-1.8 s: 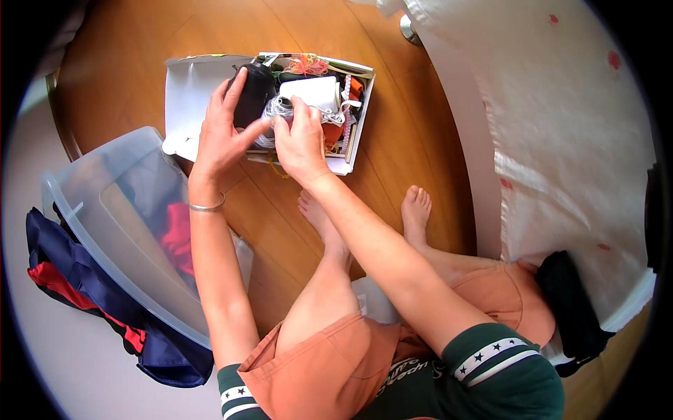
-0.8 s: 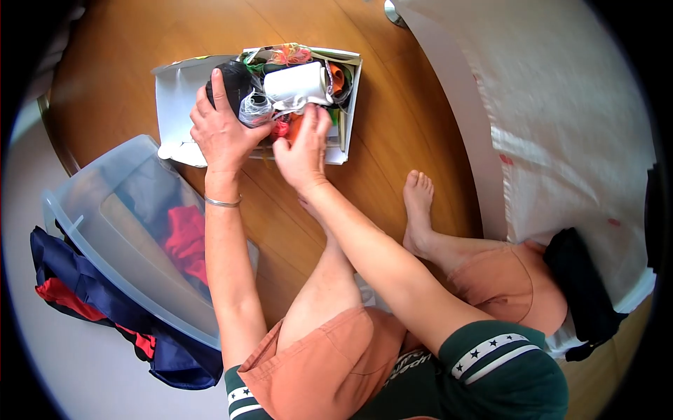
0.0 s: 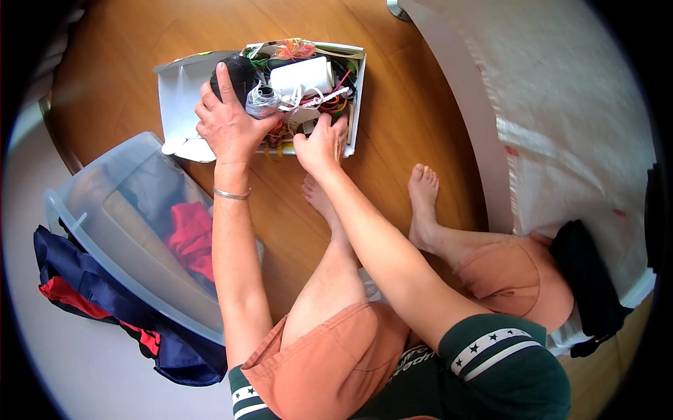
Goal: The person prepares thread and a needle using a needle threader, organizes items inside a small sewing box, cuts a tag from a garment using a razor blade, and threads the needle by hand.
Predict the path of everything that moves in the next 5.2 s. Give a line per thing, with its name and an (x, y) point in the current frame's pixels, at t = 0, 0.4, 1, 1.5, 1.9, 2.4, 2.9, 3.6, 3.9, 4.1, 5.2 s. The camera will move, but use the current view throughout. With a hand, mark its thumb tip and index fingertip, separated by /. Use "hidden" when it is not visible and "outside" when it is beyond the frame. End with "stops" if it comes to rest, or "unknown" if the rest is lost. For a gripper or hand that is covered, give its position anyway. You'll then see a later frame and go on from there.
small needle packet: hidden hidden hidden hidden (347, 124) (340, 130) (342, 134) (399, 395) outside hidden outside
bunch of large thread spools: (262, 90) (259, 89) (262, 89) (266, 87) (280, 89) (301, 92) (292, 81) (278, 88) stops
left hand: (278, 114)/(223, 65) (279, 111)/(221, 65) (278, 111)/(223, 66) (273, 113)/(219, 67) (284, 121)/(228, 72) (310, 130)/(248, 85) (298, 129)/(253, 95) (380, 340)/(393, 311) outside outside outside
right hand: (304, 135)/(324, 119) (268, 133)/(287, 111) (310, 134)/(309, 127) (328, 129)/(327, 130) (351, 129)/(352, 130) (346, 133)/(343, 134) (347, 138)/(345, 138) (434, 351)/(423, 326) outside unknown

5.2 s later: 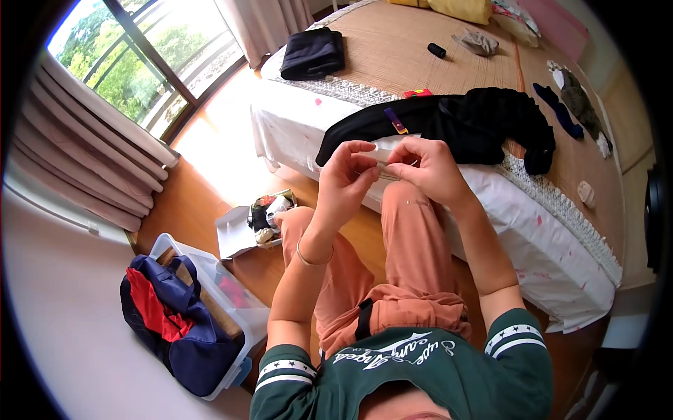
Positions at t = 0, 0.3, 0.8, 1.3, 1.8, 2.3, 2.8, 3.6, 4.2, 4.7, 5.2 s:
small needle packet: (383, 166) (394, 163) (403, 160) (361, 118) (367, 72) (372, 62) stops
left hand: (377, 169)/(372, 149) (385, 166)/(377, 145) (391, 167)/(381, 143) (356, 120)/(357, 113) (363, 71)/(363, 69) (367, 64)/(363, 64) (361, 59)/(357, 56) (389, 93)/(388, 90) (387, 89)/(385, 85) (376, 99)/(375, 94) (355, 113)/(353, 108)
right hand: (394, 166)/(396, 161) (398, 165)/(401, 165) (414, 147)/(414, 150) (466, 120)/(463, 123) (487, 109)/(481, 105) (378, 60)/(377, 60) (372, 60)/(373, 59) (474, 91)/(472, 88) (479, 69)/(479, 71) (450, 86)/(449, 85) (435, 77)/(434, 77)

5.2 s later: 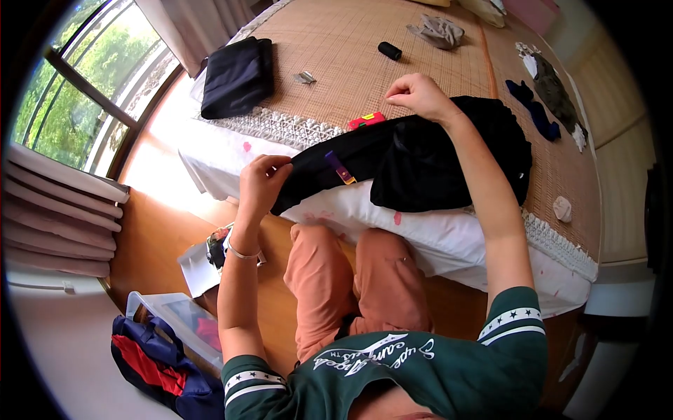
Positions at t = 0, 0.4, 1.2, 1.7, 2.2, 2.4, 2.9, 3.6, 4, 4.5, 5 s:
left hand: (289, 167)/(287, 160) (289, 170)/(287, 164) (284, 175)/(282, 170) (279, 175)/(278, 170) (266, 196)/(265, 191) (265, 201)/(264, 196) (284, 197)/(283, 192) (298, 194)/(297, 189) (300, 196)/(300, 190) (302, 201)/(302, 196) (310, 197)/(310, 193)
right hand: (389, 102)/(388, 100) (409, 106)/(408, 105) (380, 112)/(376, 102) (364, 113)/(363, 110) (360, 137)/(359, 133) (427, 110)/(427, 108) (470, 126)/(470, 125) (505, 142)/(502, 140) (489, 174)/(489, 170) (485, 176)/(483, 175) (498, 176)/(499, 175)

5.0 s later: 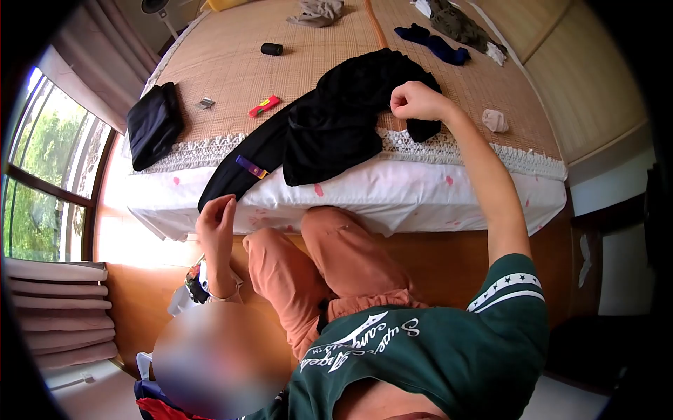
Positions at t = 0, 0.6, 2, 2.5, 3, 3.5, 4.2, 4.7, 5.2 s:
red and yellow needle threader: (264, 106) (264, 106) (264, 106) (283, 101) (281, 88) (294, 81) (298, 71) (303, 73) (304, 79)
left hand: (231, 201)/(231, 197) (379, 98)/(376, 87) (311, 102)/(309, 97) (282, 102)/(274, 98) (284, 93)/(276, 92) (290, 84)/(287, 79) (295, 75)/(293, 74) (304, 77)/(306, 77) (295, 78)/(305, 84)
right hand: (399, 113)/(400, 112) (394, 103)/(392, 100) (416, 43)/(410, 45) (431, 43)/(422, 44) (465, 43)/(457, 41) (490, 44)/(482, 41) (508, 52)/(498, 48) (511, 53)/(502, 49) (504, 51)/(496, 47)

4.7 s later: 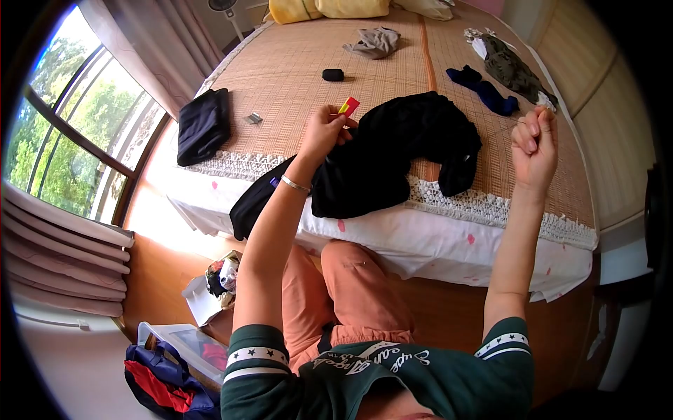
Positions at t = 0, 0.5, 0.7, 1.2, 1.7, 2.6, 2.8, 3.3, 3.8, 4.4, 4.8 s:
red and yellow needle threader: (346, 108) (346, 114) (344, 114) (341, 116) (336, 116) (326, 102) (328, 95) (332, 89) (325, 94) (320, 101) (313, 109)
small black thread spool: (332, 76) (332, 76) (332, 76) (332, 76) (332, 76) (331, 75) (331, 75) (324, 71) (323, 69) (306, 81) (289, 102)
left hand: (345, 115)/(347, 115) (337, 114)/(346, 121) (338, 114)/(347, 120) (341, 120)/(345, 124) (338, 120)/(340, 126) (326, 105)/(323, 109) (328, 98)/(325, 102) (332, 93)/(328, 96) (326, 96)/(323, 100) (319, 104)/(316, 107) (314, 111)/(308, 115)
right hand: (549, 116)/(539, 111) (543, 112)/(534, 108) (545, 115)/(535, 110) (542, 109)/(532, 105) (544, 104)/(534, 99) (615, 142)/(608, 129) (632, 162)/(628, 153) unknown

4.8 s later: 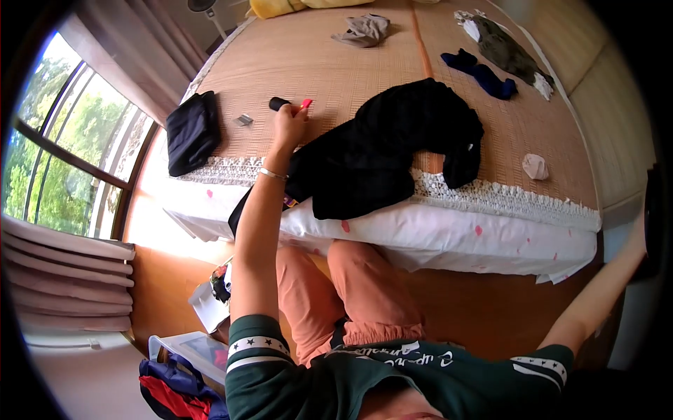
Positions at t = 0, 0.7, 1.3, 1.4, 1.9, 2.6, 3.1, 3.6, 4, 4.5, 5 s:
red and yellow needle threader: (305, 105) (293, 113) (297, 117) (297, 116) (294, 118) (296, 120) (293, 121) (295, 131) (298, 131) (283, 133) (311, 127)
small black thread spool: (280, 104) (271, 137) (255, 141) (255, 141) (255, 141) (256, 133) (255, 134) (242, 147) (232, 162) (230, 171) (285, 90)
left hand: (306, 107)/(301, 112) (292, 116)/(289, 121) (296, 121)/(289, 124) (297, 121)/(290, 124) (296, 122)/(289, 126) (299, 124)/(290, 128) (294, 125)/(288, 127) (296, 136)/(291, 135) (296, 136)/(292, 134) (294, 142)/(287, 134) (308, 135)/(307, 127)

